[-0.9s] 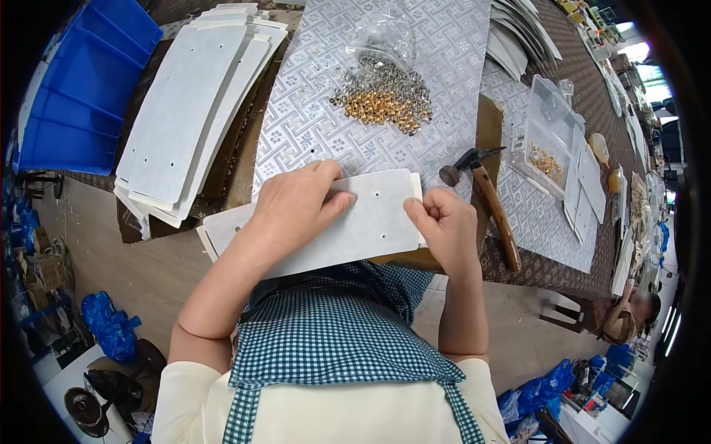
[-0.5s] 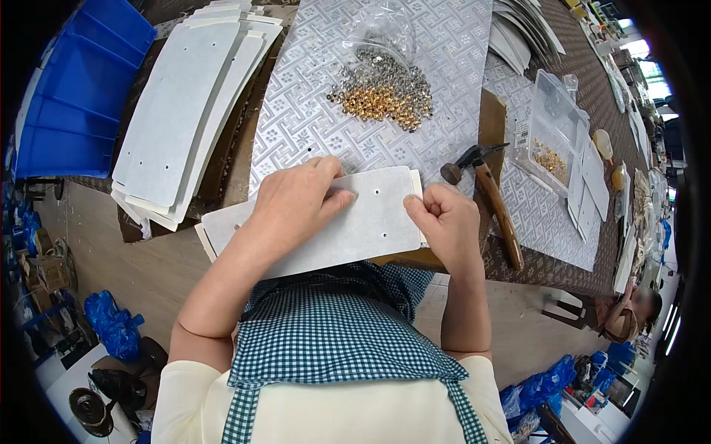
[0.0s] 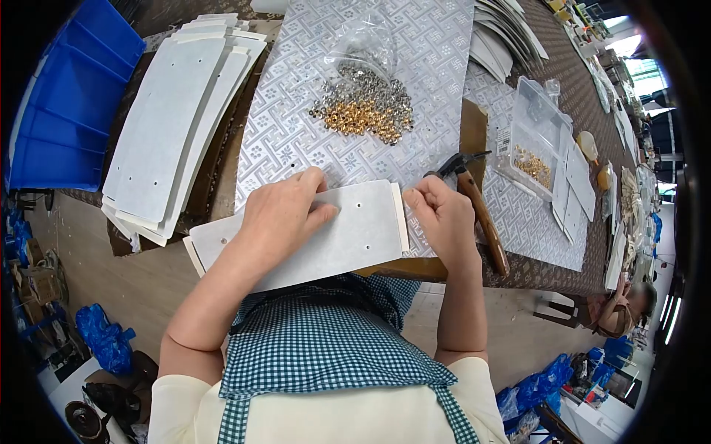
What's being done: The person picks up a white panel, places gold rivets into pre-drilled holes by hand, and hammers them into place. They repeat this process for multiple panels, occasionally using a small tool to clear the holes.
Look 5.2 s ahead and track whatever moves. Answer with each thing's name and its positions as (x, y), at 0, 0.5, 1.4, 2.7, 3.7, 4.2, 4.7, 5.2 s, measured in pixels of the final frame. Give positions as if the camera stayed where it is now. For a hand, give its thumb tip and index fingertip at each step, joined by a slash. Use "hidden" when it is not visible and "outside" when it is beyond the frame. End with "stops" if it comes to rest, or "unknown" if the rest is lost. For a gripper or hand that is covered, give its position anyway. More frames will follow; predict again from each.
white panel with holes: (302, 236) (302, 235) (301, 241) (298, 242) (298, 240) (291, 245) (256, 222) (263, 221)
hammer with wooden handle: (473, 200) (473, 200) (473, 200) (537, 231) (459, 215) (468, 209) stops
silver rivet cap: hidden (413, 127) (353, 207) (347, 220) (347, 220) (347, 220) (254, 180) (266, 183)
gold rivet: hidden hidden hidden hidden hidden (372, 133) (351, 177) (358, 202)
left hand: (330, 209)/(315, 191) (330, 210)/(316, 192) (330, 210)/(316, 192) (329, 211)/(315, 192) (329, 211)/(313, 194) (315, 221)/(300, 204) (246, 197)/(227, 191) (254, 193)/(234, 188)
right hand: (409, 193)/(420, 197) (421, 131)/(422, 124) (368, 208)/(373, 201) (486, 268)/(518, 241) (463, 241)/(471, 221) (378, 140)/(379, 136) (360, 171)/(360, 167) (365, 204)/(365, 197)

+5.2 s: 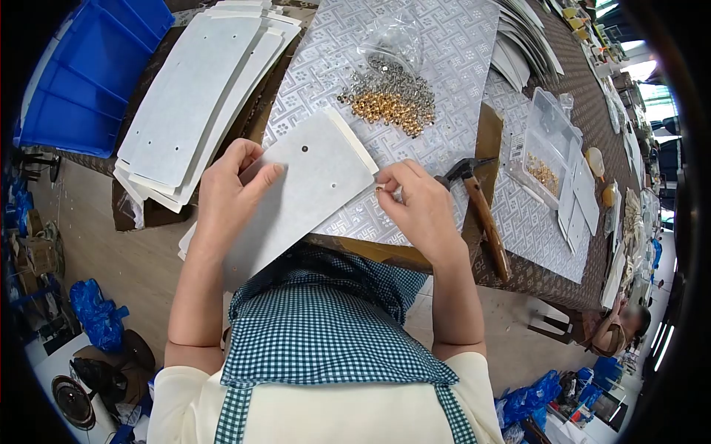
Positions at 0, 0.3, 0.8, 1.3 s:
white panel with holes: (284, 196) (308, 195) (317, 190) (317, 191)
silver rivet cap: (304, 149) (351, 152) (368, 147) (368, 147)
left hand: (279, 167)/(257, 161) (322, 164)/(300, 154) (337, 158)/(320, 147) (342, 165)/(320, 145)
right hand: (385, 189)/(387, 183) (408, 186)/(410, 184) (402, 182)/(414, 190) (401, 181)/(414, 188)

